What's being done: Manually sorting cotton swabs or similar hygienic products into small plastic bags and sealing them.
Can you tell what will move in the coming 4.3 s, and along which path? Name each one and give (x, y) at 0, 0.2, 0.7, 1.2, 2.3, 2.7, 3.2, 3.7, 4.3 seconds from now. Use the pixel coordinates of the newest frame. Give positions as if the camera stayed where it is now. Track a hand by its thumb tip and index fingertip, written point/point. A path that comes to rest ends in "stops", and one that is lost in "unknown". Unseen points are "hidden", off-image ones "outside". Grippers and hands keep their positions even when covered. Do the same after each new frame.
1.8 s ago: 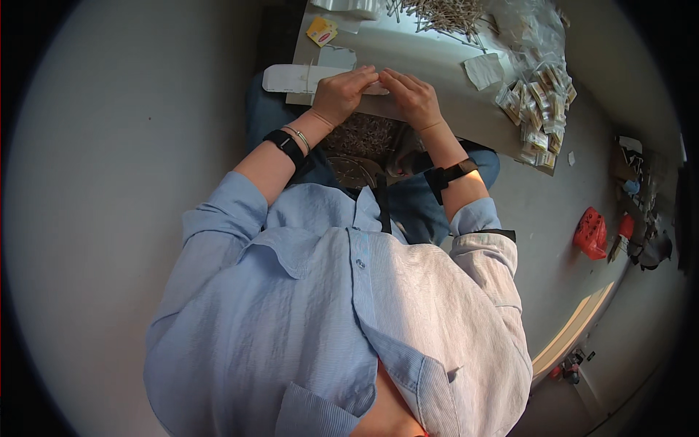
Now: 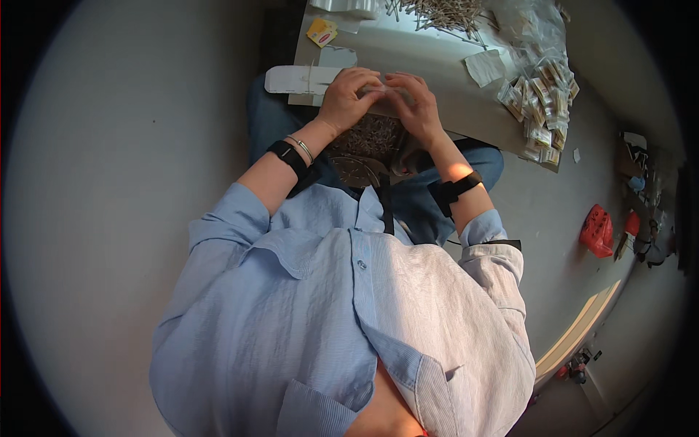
clear bag of cotton swabs with yellow label: (377, 88) (377, 89) (382, 85) (388, 88) (389, 81) (385, 95) (387, 100) (382, 93) (381, 94)
left hand: (379, 93)/(380, 85) (383, 91)/(380, 89) (383, 79)/(383, 85) (382, 85)/(385, 84) (388, 75)/(383, 72) (384, 94)/(379, 92) (383, 95)/(382, 96) (381, 86)/(378, 88) (378, 84)/(382, 89)
right hand: (392, 93)/(390, 83) (388, 90)/(388, 86) (394, 87)/(386, 82) (389, 89)/(385, 83) (398, 71)/(391, 68) (395, 91)/(388, 88) (397, 92)/(389, 91) (395, 90)/(386, 86) (389, 91)/(383, 85)

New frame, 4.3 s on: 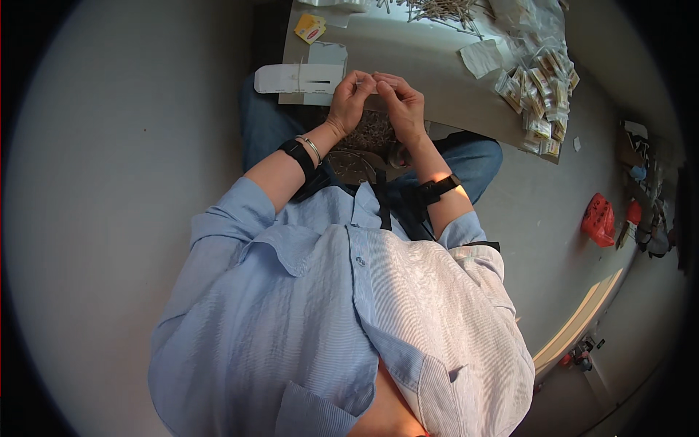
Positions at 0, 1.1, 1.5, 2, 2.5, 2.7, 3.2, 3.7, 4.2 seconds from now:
left hand: (369, 79)/(373, 83) (372, 83)/(372, 76) (364, 80)/(371, 73) (365, 83)/(374, 75) (366, 87)/(377, 76) (375, 85)/(377, 73) (375, 79)/(379, 81) (379, 80)/(382, 81) (384, 80)/(387, 81)
right hand: (381, 85)/(374, 80) (381, 83)/(378, 71) (390, 84)/(377, 68) (393, 88)/(380, 70) (391, 91)/(383, 75) (383, 85)/(387, 73) (385, 82)/(381, 80) stops

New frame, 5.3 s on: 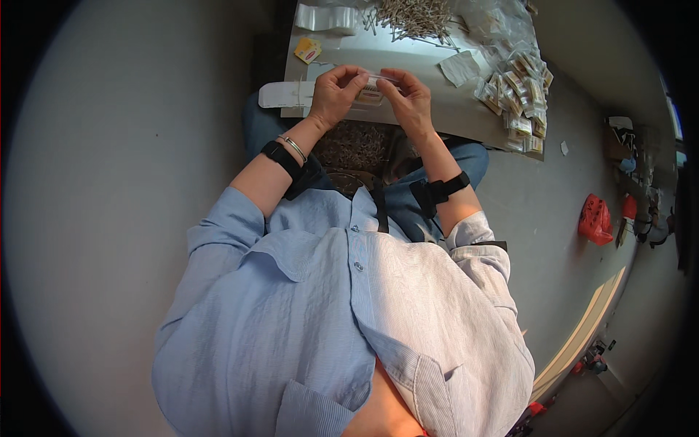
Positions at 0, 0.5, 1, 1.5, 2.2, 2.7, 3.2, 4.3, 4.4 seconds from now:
clear bag of cotton swabs with yellow label: (370, 92) (373, 95) (393, 79) (396, 92) (393, 80) (410, 92) (399, 87) (391, 93) (391, 95)
left hand: (367, 77)/(368, 77) (368, 67)/(373, 68) (407, 109)/(389, 48) (425, 100)/(403, 50) (426, 90)/(405, 51) (432, 98)/(412, 54) (422, 95)/(403, 58) (396, 94)/(393, 64) (400, 99)/(399, 69)
right hand: (380, 81)/(379, 77) (388, 71)/(384, 74) (414, 76)/(396, 68) (397, 89)/(377, 79) (421, 75)/(403, 68) (418, 69)/(398, 61) (431, 79)/(410, 71) (413, 69)/(411, 72) (403, 72)/(404, 74)

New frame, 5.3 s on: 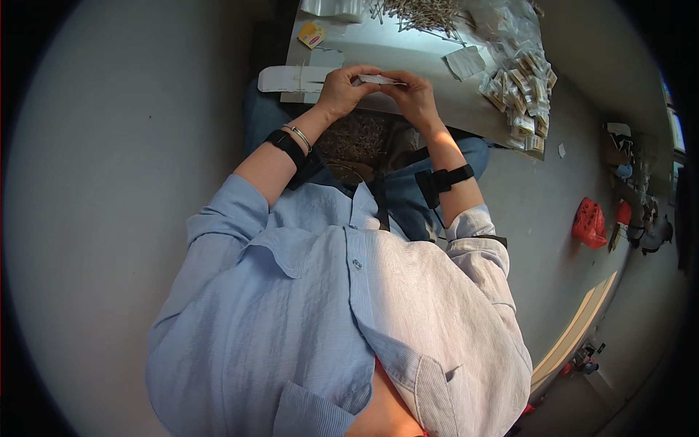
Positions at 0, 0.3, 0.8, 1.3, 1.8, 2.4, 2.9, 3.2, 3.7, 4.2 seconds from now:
left hand: (377, 88)/(378, 74) (372, 93)/(373, 82) (374, 90)/(375, 80) (370, 89)/(372, 79) (366, 87)/(369, 82) (366, 82)/(369, 83) (368, 81)/(369, 82) (364, 78)/(370, 78) (373, 81)/(373, 75) (366, 82)/(370, 77)

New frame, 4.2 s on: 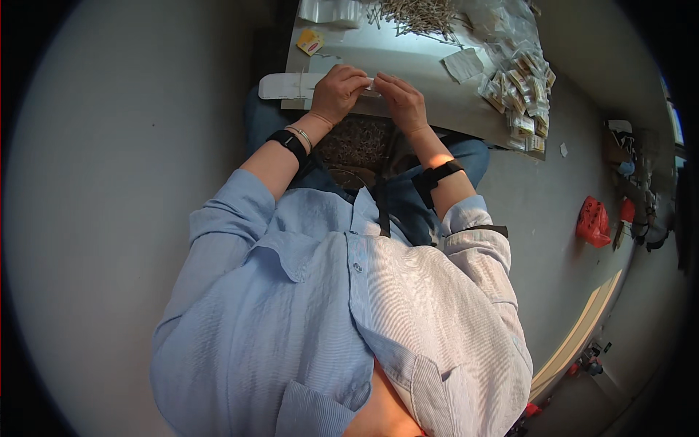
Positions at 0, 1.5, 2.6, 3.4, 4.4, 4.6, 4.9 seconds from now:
clear bag of cotton swabs with yellow label: (370, 88) (373, 87) (405, 93) (411, 82) (420, 89) (421, 92) (388, 85)
left hand: (363, 87)/(367, 83) (371, 84)/(356, 57) (436, 94)/(420, 65) (432, 82)/(425, 59) (440, 86)/(438, 64) (441, 88)/(441, 63) (404, 94)/(399, 81)

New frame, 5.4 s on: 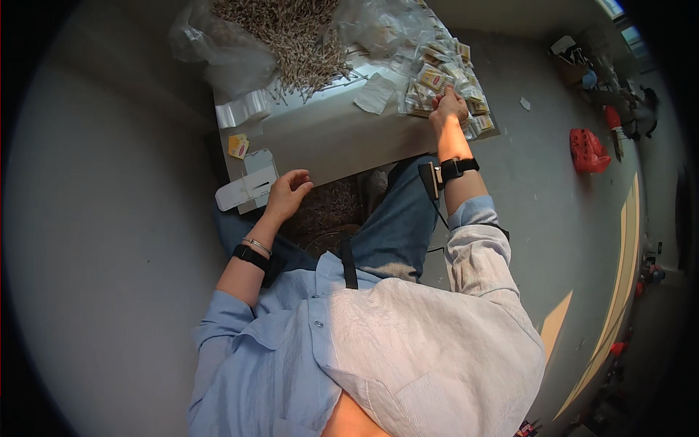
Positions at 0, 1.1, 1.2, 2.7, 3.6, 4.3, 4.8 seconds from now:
small empty clear plastic bag: hidden (266, 99) (267, 100) (221, 173) (239, 163) (225, 183) (219, 189)
left hand: (311, 185)/(308, 174) (312, 175)/(310, 171) (313, 176)/(310, 171) (213, 180)/(229, 172) (232, 191)/(228, 188) (222, 198)/(222, 194) (217, 205)/(220, 202)
right hand: (451, 85)/(448, 92) (268, 117)/(264, 107) (268, 118)/(264, 109) (242, 174)/(241, 177) (224, 187)/(232, 190) (216, 194)/(227, 196) (216, 201)/(223, 202)

